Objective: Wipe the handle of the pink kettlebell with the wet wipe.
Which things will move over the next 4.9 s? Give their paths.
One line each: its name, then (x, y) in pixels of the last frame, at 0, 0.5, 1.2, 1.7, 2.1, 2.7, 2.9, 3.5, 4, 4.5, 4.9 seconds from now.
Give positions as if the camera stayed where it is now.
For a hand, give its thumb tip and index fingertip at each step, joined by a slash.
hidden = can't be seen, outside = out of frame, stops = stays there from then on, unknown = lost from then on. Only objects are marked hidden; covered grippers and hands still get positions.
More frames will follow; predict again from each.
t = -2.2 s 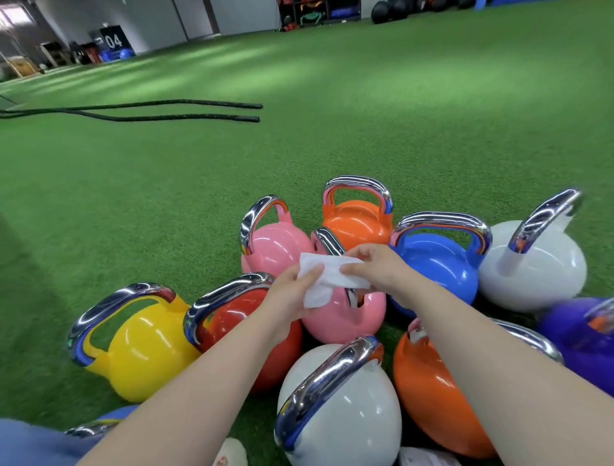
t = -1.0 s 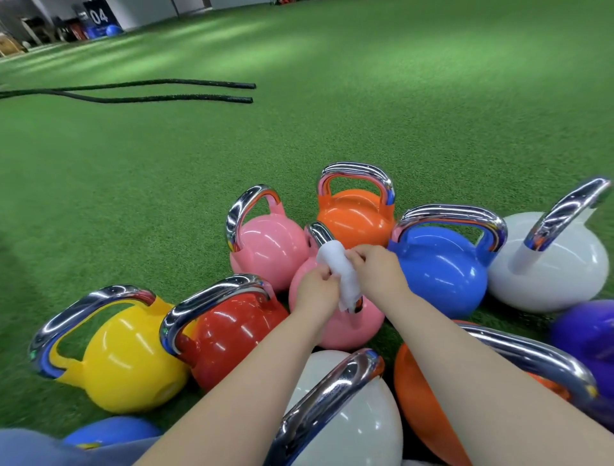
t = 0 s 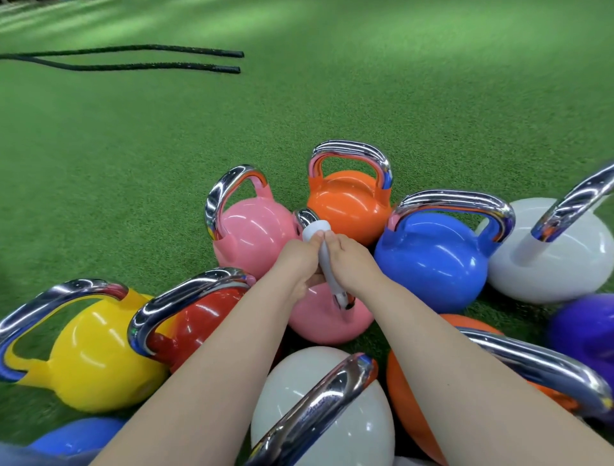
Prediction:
white wet wipe: (323, 252) (331, 265) (340, 306) (341, 308) (337, 278) (337, 278) (339, 277) (343, 302) (345, 321) (339, 316) (340, 323)
left hand: (318, 229)/(322, 244) (329, 245)/(336, 268) (346, 308)/(338, 307) (347, 307)/(341, 305) (335, 268)/(333, 278) (325, 247)/(329, 262) (334, 261)/(331, 281) (335, 303)/(334, 296) (344, 311)/(347, 307) (323, 285)/(323, 282) (331, 311)/(333, 308)
right hand: (340, 238)/(338, 235) (333, 247)/(327, 249) (351, 300)/(357, 297) (332, 299)/(344, 299) (332, 252)/(343, 244) (343, 242)/(345, 266) (342, 241)/(360, 241) (331, 297)/(350, 301) (334, 312)/(348, 310) (329, 303)/(351, 309) (366, 306)/(366, 307)

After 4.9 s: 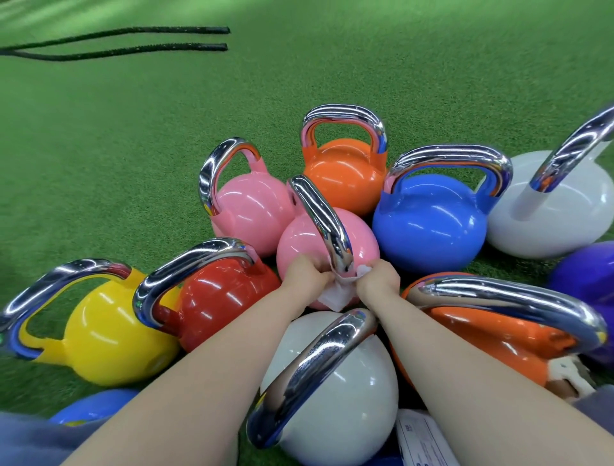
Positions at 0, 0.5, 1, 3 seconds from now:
white wet wipe: (341, 287) (343, 280) (348, 266) (306, 209)
left hand: (331, 275)/(333, 273) (334, 281)/(340, 259) (343, 265)/(324, 235) (274, 188)/(286, 181)
right hand: (366, 269)/(366, 271) (352, 251)/(337, 247) (348, 237)/(339, 226) (301, 212)/(307, 211)

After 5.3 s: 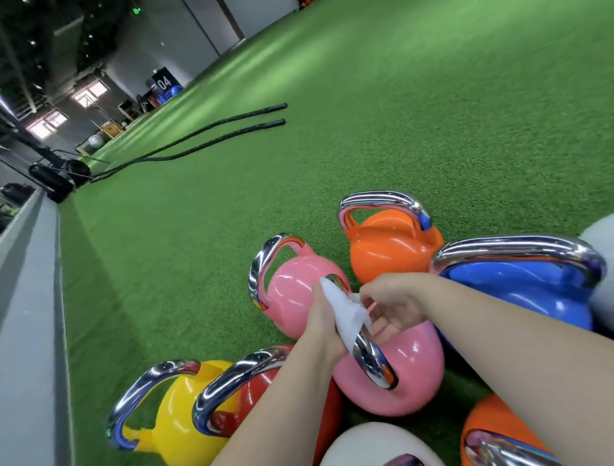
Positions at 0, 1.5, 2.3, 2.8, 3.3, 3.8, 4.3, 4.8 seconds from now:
white wet wipe: (346, 312) (382, 366) (372, 345) (349, 310) (338, 295) (352, 303) (351, 290) (345, 280)
left hand: (327, 277)/(359, 293) (364, 358)/(375, 350) (302, 320)/(340, 340) (324, 313)/(325, 301) (353, 327)/(352, 317) (353, 299)/(327, 267) (343, 294)/(332, 275) (336, 276)/(346, 289)
right hand: (359, 307)/(352, 322) (380, 349)/(367, 363) (393, 316)/(362, 325) (374, 299)/(341, 302) (358, 284)/(339, 284) (361, 285)/(338, 280) (337, 274)/(325, 281) (343, 261)/(343, 282)

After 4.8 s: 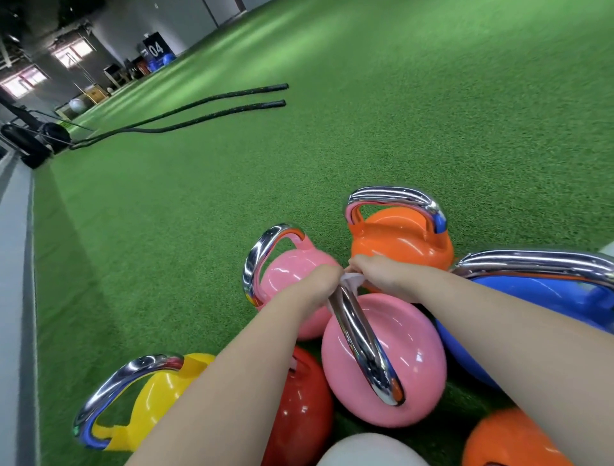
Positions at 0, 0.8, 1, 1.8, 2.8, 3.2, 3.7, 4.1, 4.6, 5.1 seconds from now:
white wet wipe: (351, 282) (349, 282) (351, 282) (357, 285) (341, 282) (330, 284) (333, 282) (343, 273) (349, 297) (351, 285)
left hand: (342, 276)/(351, 290) (354, 291)/(363, 298) (342, 283)/(358, 293) (351, 288)/(358, 291) (330, 299)/(328, 283) (351, 303)/(349, 309) (342, 303)/(342, 307) (340, 287)/(340, 284) (341, 307)/(346, 270) (338, 278)/(348, 279)
right hand: (351, 261)/(350, 284) (348, 266)/(356, 295) (350, 264)/(358, 285) (357, 267)/(349, 288) (348, 248)/(337, 274) (367, 253)/(353, 279) (373, 258)/(361, 284) (368, 260)/(366, 280) (341, 266)/(332, 272) (340, 280)/(336, 281)

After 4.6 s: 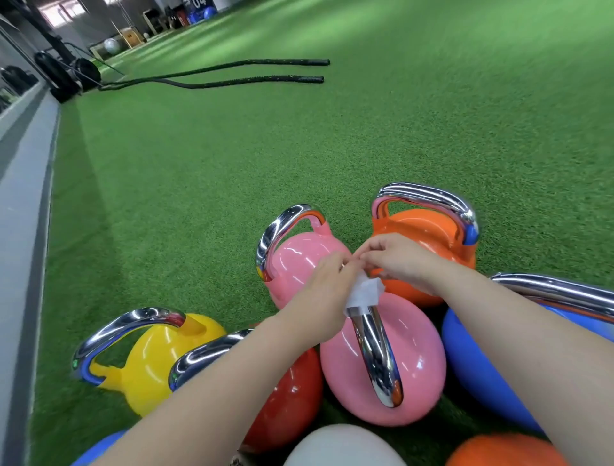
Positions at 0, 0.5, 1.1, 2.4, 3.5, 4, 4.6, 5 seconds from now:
white wet wipe: (364, 291) (367, 280) (370, 278) (359, 281) (258, 241) (269, 241) (268, 255) (274, 247)
left hand: (353, 299)/(366, 263) (357, 270)/(366, 273) (356, 264)/(362, 278) (343, 246)/(345, 270) (246, 233)/(239, 220) (268, 236)/(263, 248) (266, 262)/(261, 266) (263, 241)/(256, 250)
right hand: (360, 259)/(350, 263) (356, 273)/(351, 272) (376, 289)/(374, 299) (362, 279)/(347, 272) (275, 214)/(253, 229) (276, 250)/(268, 252) (262, 255)/(263, 266) (278, 228)/(284, 237)

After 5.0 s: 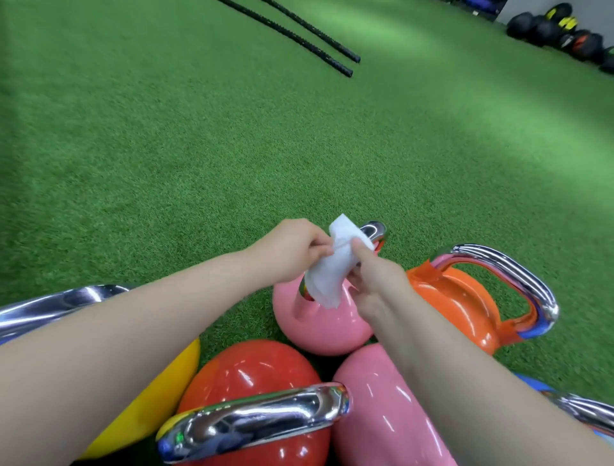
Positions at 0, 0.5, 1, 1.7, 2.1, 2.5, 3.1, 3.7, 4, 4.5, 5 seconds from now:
white wet wipe: (335, 261) (312, 285) (305, 301) (304, 314) (303, 311) (311, 313) (306, 297) (300, 314) (303, 301) (331, 261) (314, 285)
left hand: (331, 250)/(321, 260) (307, 294)/(301, 290) (300, 316)/(293, 298) (294, 315)/(289, 297) (295, 278)/(296, 289) (310, 315)/(296, 314) (312, 306)/(313, 290) (304, 319)/(295, 306) (316, 306)/(310, 281) (330, 235)/(325, 258) (318, 296)/(299, 305)
right hand: (345, 238)/(340, 249) (304, 278)/(307, 284) (296, 312)/(309, 304) (311, 309)/(312, 287) (310, 303)/(316, 286) (329, 288)/(330, 281) (305, 309)/(312, 293) (299, 314)/(309, 294) (298, 309)/(310, 296) (348, 235)/(338, 249) (315, 265)/(312, 273)

